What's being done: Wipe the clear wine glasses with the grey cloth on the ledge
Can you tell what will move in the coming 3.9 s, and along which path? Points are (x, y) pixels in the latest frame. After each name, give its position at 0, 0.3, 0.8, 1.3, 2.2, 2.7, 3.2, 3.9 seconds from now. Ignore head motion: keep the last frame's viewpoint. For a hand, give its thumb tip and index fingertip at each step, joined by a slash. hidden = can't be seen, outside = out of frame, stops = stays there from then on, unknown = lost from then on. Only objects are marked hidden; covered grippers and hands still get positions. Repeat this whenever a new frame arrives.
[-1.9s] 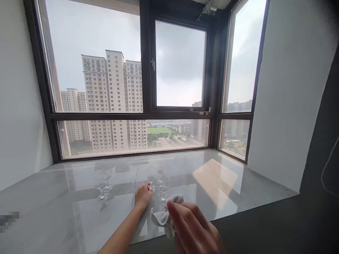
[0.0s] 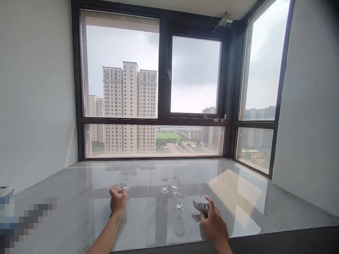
grey cloth: (201, 207) (199, 208) (199, 205) (198, 205) (179, 209) (175, 210) (204, 207) (204, 207)
clear wine glass: (121, 183) (122, 183) (124, 181) (127, 179) (166, 215) (166, 208) (163, 193) (164, 193)
left hand: (124, 189)/(115, 185) (124, 190)/(120, 186) (125, 190)/(123, 186) (133, 191)/(132, 184) (163, 225)/(165, 210) (166, 213)/(164, 205) (164, 197)/(164, 197) (164, 200)/(165, 194)
right hand: (206, 212)/(205, 198) (207, 214)/(204, 199) (205, 212)/(203, 198) (206, 213)/(203, 199) (187, 218)/(179, 196) (175, 214)/(181, 195) (208, 212)/(211, 199) (209, 212)/(210, 200)

